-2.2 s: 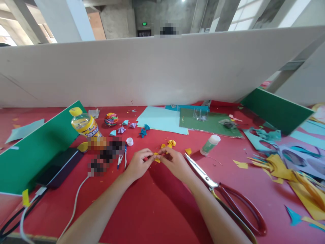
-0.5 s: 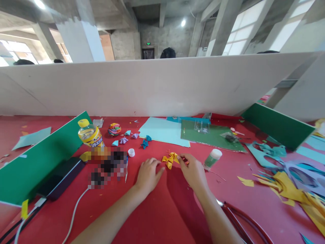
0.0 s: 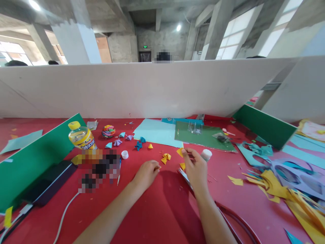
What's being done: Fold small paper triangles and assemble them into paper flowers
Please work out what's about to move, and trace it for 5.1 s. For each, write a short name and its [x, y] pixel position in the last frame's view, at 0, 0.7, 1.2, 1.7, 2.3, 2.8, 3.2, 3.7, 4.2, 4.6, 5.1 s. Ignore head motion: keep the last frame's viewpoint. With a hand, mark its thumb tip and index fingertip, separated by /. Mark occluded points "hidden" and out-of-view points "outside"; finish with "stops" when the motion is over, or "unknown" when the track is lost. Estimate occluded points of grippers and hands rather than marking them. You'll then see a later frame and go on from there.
yellow folded paper flower: [180, 152] [163, 163] [156, 172] [154, 171] [155, 173] [155, 174] [154, 174] [154, 177] stops
left hand: [158, 169]/[162, 171] [156, 173]/[155, 168] [155, 174]/[152, 173] [154, 174]/[149, 170] [154, 171]/[154, 167] [154, 172]/[153, 167] [152, 170]/[154, 169] [155, 174]/[155, 170] [154, 174]/[157, 174] [152, 172]/[156, 171] [153, 176]/[153, 178]
right hand: [183, 150]/[181, 151] [166, 159]/[165, 162] [160, 164]/[159, 168] [159, 165]/[158, 170] [158, 167]/[156, 169] [155, 169]/[153, 170] [156, 168]/[153, 170] [156, 171]/[157, 177] [156, 172]/[156, 178] [156, 172]/[155, 176] [158, 174]/[154, 179]

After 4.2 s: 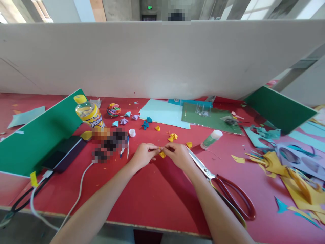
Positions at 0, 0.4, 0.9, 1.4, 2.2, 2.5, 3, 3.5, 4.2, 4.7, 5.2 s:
yellow folded paper flower: [162, 154] [161, 151] [161, 153] [161, 155] [161, 149] [162, 148] [162, 151] [164, 149] [163, 147] [161, 149] [162, 152]
left hand: [163, 149]/[165, 149] [160, 148]/[163, 147] [162, 151]/[162, 153] [163, 154]/[160, 156] [159, 144]/[157, 148] [162, 151]/[159, 148] [161, 150]/[160, 151] [162, 148]/[163, 148] [161, 145]/[161, 145] [160, 144]/[162, 146] [162, 149]/[161, 150]
right hand: [164, 148]/[164, 153] [165, 148]/[163, 151] [166, 149]/[162, 154] [166, 149]/[160, 151] [168, 146]/[163, 149] [169, 144]/[164, 148] [168, 146]/[164, 150] [169, 145]/[164, 147] [170, 144]/[164, 146] [168, 147]/[162, 148] [168, 148]/[161, 151]

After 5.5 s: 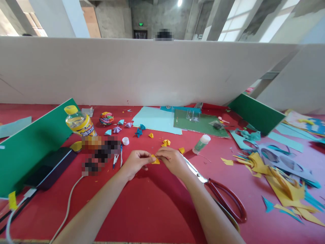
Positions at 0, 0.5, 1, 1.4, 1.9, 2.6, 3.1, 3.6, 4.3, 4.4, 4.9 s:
yellow folded paper flower: [155, 160] [156, 160] [156, 159] [156, 162] [155, 160] [157, 162] [159, 166] [154, 154] [153, 156] [153, 157] [156, 159]
left hand: [157, 158]/[154, 160] [157, 160]/[153, 161] [155, 155]/[156, 156] [156, 157]/[155, 159] [149, 148]/[152, 158] [155, 160]/[155, 166] [159, 164]/[157, 167] [153, 153]/[155, 155] [152, 154]/[153, 158] [152, 155]/[153, 159] [156, 156]/[154, 161]

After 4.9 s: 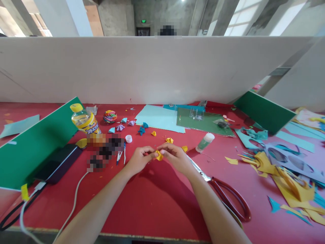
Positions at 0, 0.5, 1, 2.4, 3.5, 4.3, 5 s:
yellow folded paper flower: [159, 156] [160, 159] [159, 159] [164, 156] [158, 155] [160, 176] [161, 156]
left hand: [159, 153]/[157, 158] [159, 154]/[159, 161] [158, 154]/[158, 159] [162, 155]/[162, 154] [159, 157]/[157, 158] [160, 178]/[156, 179] [156, 157]/[154, 154]
right hand: [160, 151]/[158, 151] [161, 152]/[160, 156] [159, 152]/[158, 154] [164, 152]/[161, 152] [161, 155]/[159, 158] [161, 167]/[155, 168] [167, 150]/[161, 154]

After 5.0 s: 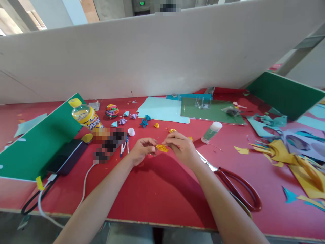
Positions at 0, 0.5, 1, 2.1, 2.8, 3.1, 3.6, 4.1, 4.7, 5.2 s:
yellow folded paper flower: [161, 148] [160, 148] [161, 148] [160, 145] [162, 148] [158, 144] [159, 141] [159, 142] [160, 148] [160, 149]
left hand: [157, 149]/[155, 146] [157, 149]/[156, 146] [158, 146]/[159, 145] [157, 145]/[161, 144] [163, 149]/[161, 150] [158, 145]/[157, 144] [157, 144]/[152, 142] [159, 147]/[158, 143] [159, 147]/[163, 144] [159, 146]/[159, 145]
right hand: [168, 142]/[161, 145] [168, 142]/[161, 145] [168, 142]/[161, 146] [164, 144]/[161, 146] [165, 142]/[161, 145] [162, 145]/[157, 141] [162, 143]/[159, 139] [163, 139]/[159, 138] [164, 145]/[162, 145] [162, 140]/[161, 145]

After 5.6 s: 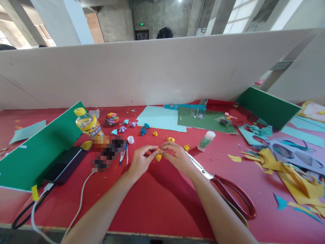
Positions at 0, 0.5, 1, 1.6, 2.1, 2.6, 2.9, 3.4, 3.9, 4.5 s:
yellow folded paper flower: [159, 156] [161, 161] [160, 158] [158, 159] [157, 148] [159, 148] [157, 146] [159, 147] [155, 150] [161, 146]
left hand: [158, 151]/[158, 149] [159, 155]/[160, 158] [159, 154]/[161, 157] [161, 157]/[158, 159] [158, 155]/[156, 153] [158, 153]/[158, 151] [156, 153]/[159, 149] [157, 152]/[160, 148] [158, 155]/[156, 156] [154, 149]/[154, 148]
right hand: [162, 150]/[161, 153] [162, 154]/[160, 157] [163, 153]/[162, 154] [160, 155]/[158, 157] [162, 148]/[157, 142] [163, 149]/[159, 141] [162, 151]/[157, 148] [163, 150]/[160, 150] [162, 151]/[157, 154] [162, 149]/[163, 142]

